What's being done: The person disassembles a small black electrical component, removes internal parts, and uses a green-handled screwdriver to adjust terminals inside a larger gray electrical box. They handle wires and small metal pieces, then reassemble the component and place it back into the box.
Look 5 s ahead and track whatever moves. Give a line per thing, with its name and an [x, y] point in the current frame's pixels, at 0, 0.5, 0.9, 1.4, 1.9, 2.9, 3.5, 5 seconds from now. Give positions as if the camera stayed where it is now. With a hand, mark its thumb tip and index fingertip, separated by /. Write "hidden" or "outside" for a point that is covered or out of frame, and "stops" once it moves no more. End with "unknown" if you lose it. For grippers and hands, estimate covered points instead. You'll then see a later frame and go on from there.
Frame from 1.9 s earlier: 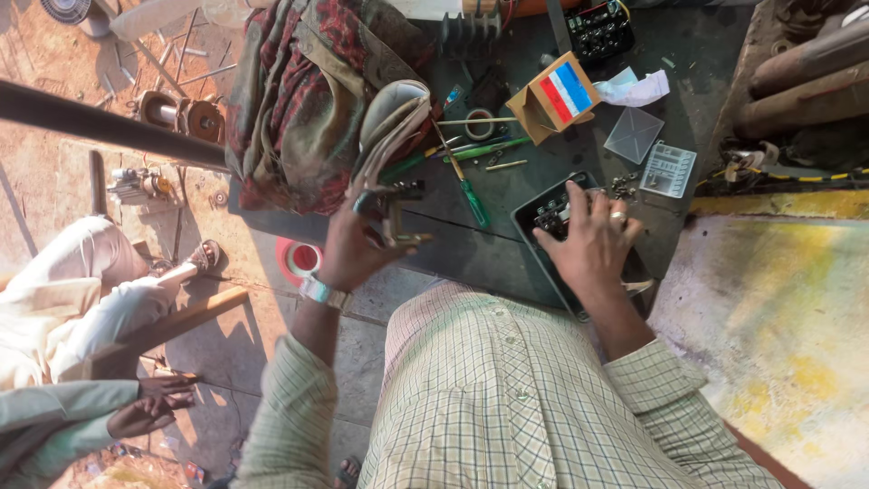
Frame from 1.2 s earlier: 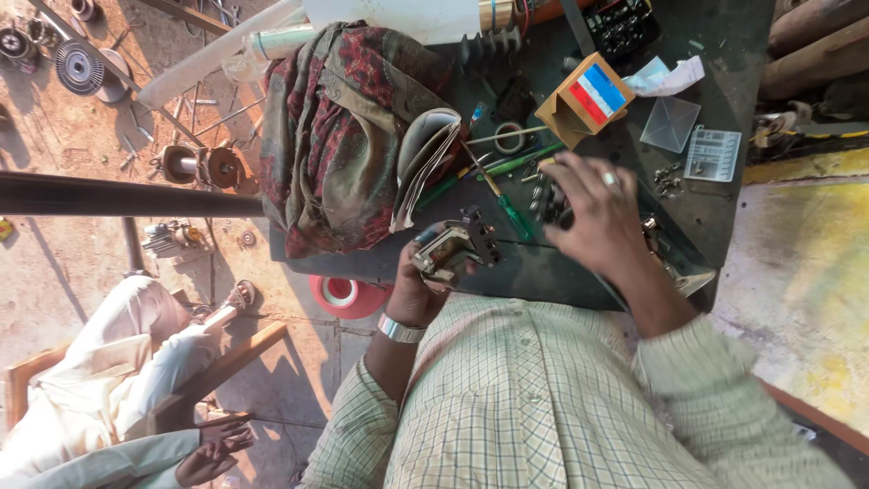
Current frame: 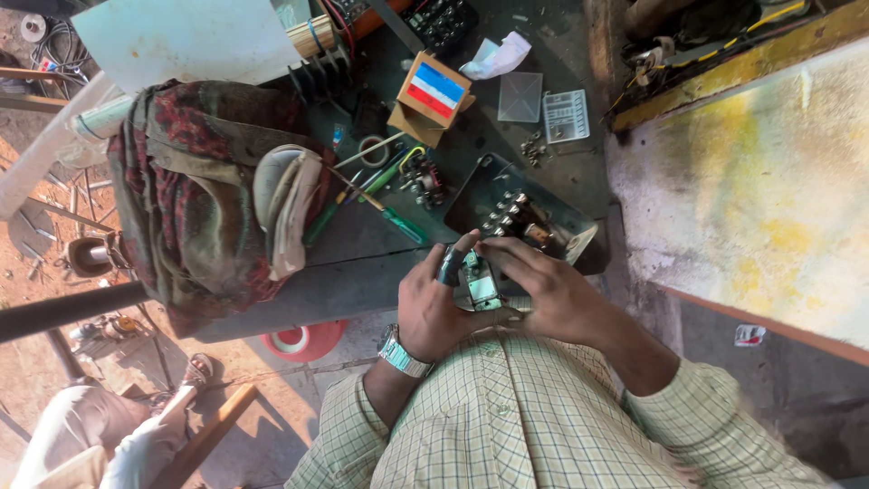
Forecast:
metal contactor mechanism with white label: [479, 283] [764, 161] [721, 190] [695, 191] [641, 180] [630, 139] stops
gray metal electrical box: [523, 224] [523, 224] [560, 195] [545, 186] stops
left hand: [511, 318]/[471, 229] [623, 245]/[593, 215] [621, 227]/[595, 222] [716, 227]/[678, 161] [670, 213]/[620, 159] [661, 172]/[610, 116] stops
right hand: [489, 336]/[477, 248] [749, 202]/[775, 129] [729, 223]/[715, 165] [713, 226]/[676, 159] [617, 110]/[625, 101] [604, 98]/[603, 89] [615, 90]/[615, 84] [686, 52]/[693, 35]

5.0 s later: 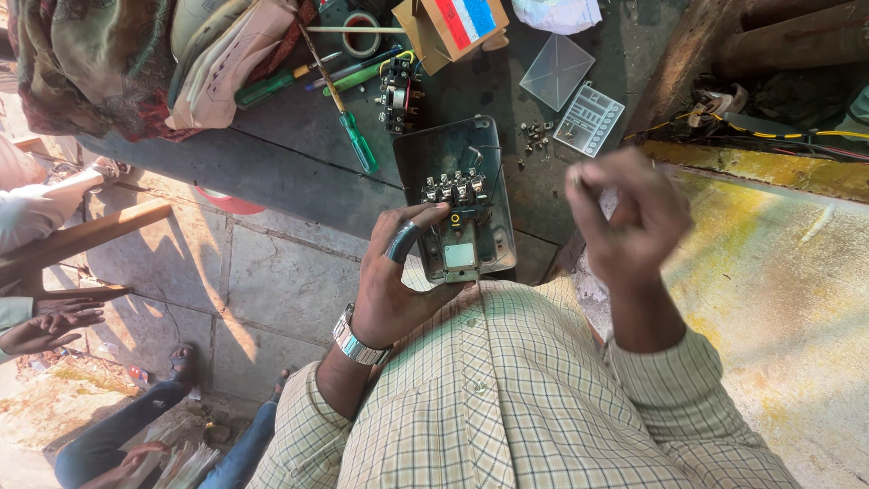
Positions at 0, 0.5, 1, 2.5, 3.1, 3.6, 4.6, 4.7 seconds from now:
metal contactor mechanism with white label: [459, 244] [455, 243] [461, 241] [478, 380] [477, 430] [490, 455] [455, 308] [454, 304]
left hand: [471, 291]/[444, 208] [471, 288]/[440, 207] [478, 287]/[448, 204] [490, 404]/[469, 355] [490, 457]/[472, 422] [496, 470]/[467, 448] [409, 367]/[399, 336] [416, 367]/[405, 335]
right hand: [577, 182]/[588, 171] [523, 167]/[529, 155] [554, 176]/[553, 172] [495, 361]/[495, 357] [501, 418]/[489, 411] [505, 479]/[497, 439] [465, 335]/[456, 288] [463, 332]/[453, 281]

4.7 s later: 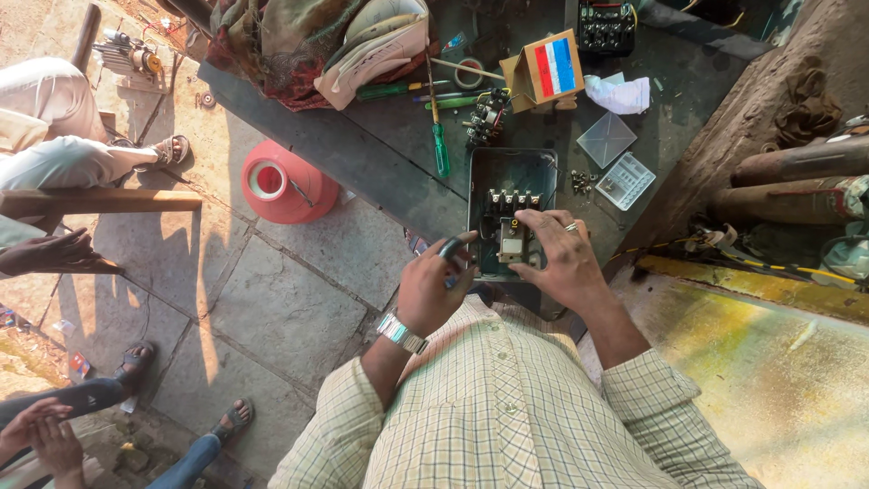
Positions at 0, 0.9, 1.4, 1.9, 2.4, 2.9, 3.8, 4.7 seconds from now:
metal contactor mechanism with white label: [512, 239] [500, 236] [494, 234] [506, 238] [511, 248] [510, 251] [504, 258] [463, 242]
green-handled screwdriver: [437, 126] [423, 119] [488, 136] [597, 243] [568, 238] [562, 242] [544, 258] [524, 257]
left hand: [474, 272]/[477, 233] [489, 256]/[499, 227] [478, 258]/[494, 217] [501, 262]/[511, 212] [508, 274]/[521, 229] [506, 275]/[518, 234] [500, 285]/[512, 229] [442, 249]/[462, 213]
right hand: [511, 273]/[519, 214] [419, 133]/[413, 118] [474, 179]/[479, 138] [601, 243]/[626, 224] [577, 249]/[616, 229] [565, 255]/[599, 239] [550, 289]/[563, 270] [496, 266]/[505, 247]

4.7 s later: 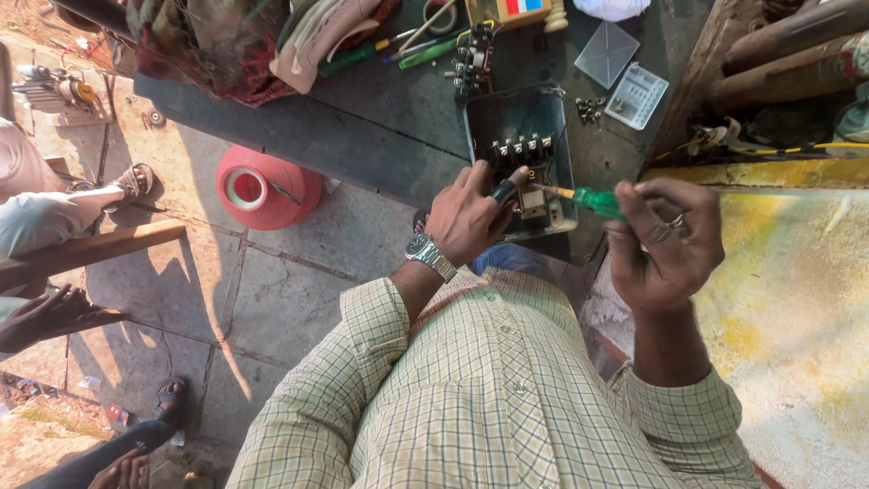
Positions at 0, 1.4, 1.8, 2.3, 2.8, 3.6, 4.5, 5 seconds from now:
green-handled screwdriver: [581, 197] [581, 190] [581, 189] [582, 194] [579, 189] [578, 182] [584, 194] [586, 176]
left hand: [507, 210]/[526, 163] [506, 212]/[511, 182] [506, 215]/[489, 224] [502, 226]/[489, 234] [501, 224]/[486, 231] [490, 238]/[490, 236] [489, 234]/[486, 233] [499, 218]/[522, 164]
right hand: [612, 213]/[626, 188] [605, 193]/[618, 179] [610, 196]/[620, 170] [603, 196]/[610, 179] [615, 191]/[611, 169] [596, 186]/[586, 159] [598, 204]/[593, 167] [590, 180]/[585, 156]

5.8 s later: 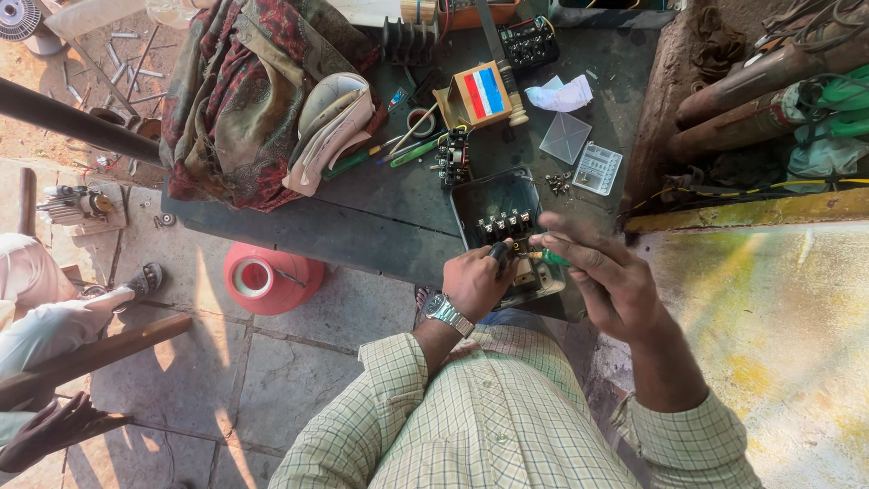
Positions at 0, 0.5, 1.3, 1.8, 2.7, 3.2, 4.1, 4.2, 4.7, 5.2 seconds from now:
metal contactor mechanism with white label: [523, 266] [525, 263] [539, 219] [539, 224] [535, 219] [533, 215] [531, 211] [533, 210] [549, 240] [549, 245]
gray metal electrical box: [505, 234] [505, 234] [522, 193] [528, 199] [524, 187] [522, 182] [519, 183] [521, 190] [537, 221] [537, 221]
green-handled screwdriver: [547, 255] [563, 247] [583, 219] [580, 215] [577, 212] [575, 209] [572, 204] [587, 217] [678, 226] [672, 212]
left hand: [515, 260]/[509, 243] [510, 264]/[514, 237] [523, 218]/[472, 187] [526, 222]/[469, 199] [526, 218]/[465, 191] [525, 214]/[464, 187] [522, 211]/[463, 182] [522, 215]/[467, 185] [557, 265]/[530, 217] [527, 238]/[507, 196]
right hand: [566, 262]/[549, 240] [585, 236]/[581, 219] [549, 219]/[552, 202] [549, 215]/[561, 207] [548, 212]/[560, 206] [546, 208]/[559, 203] [544, 207]/[561, 201] [556, 223]/[571, 211] [696, 207]/[703, 191] [686, 232]/[691, 212]

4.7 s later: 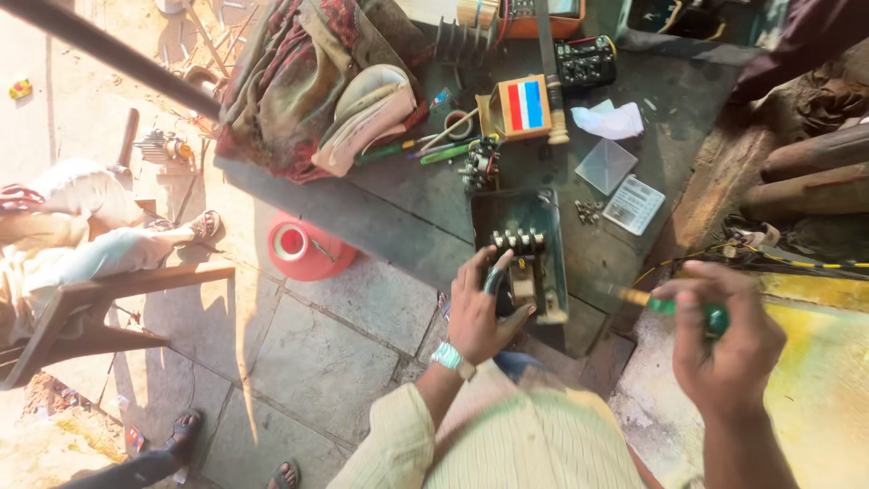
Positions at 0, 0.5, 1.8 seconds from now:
metal contactor mechanism with white label: [523, 281] [522, 287] [464, 281]
gray metal electrical box: [519, 255] [519, 255] [441, 257]
black relay block with wires: [479, 164] [479, 164] [401, 225]
green-handled screwdriver: [659, 303] [646, 285] [498, 257]
left hand: [528, 310]/[505, 251] [502, 273]/[485, 223] [358, 225]/[399, 179]
right hand: [685, 286]/[699, 268] [658, 315]/[670, 291] [495, 264]/[490, 235]

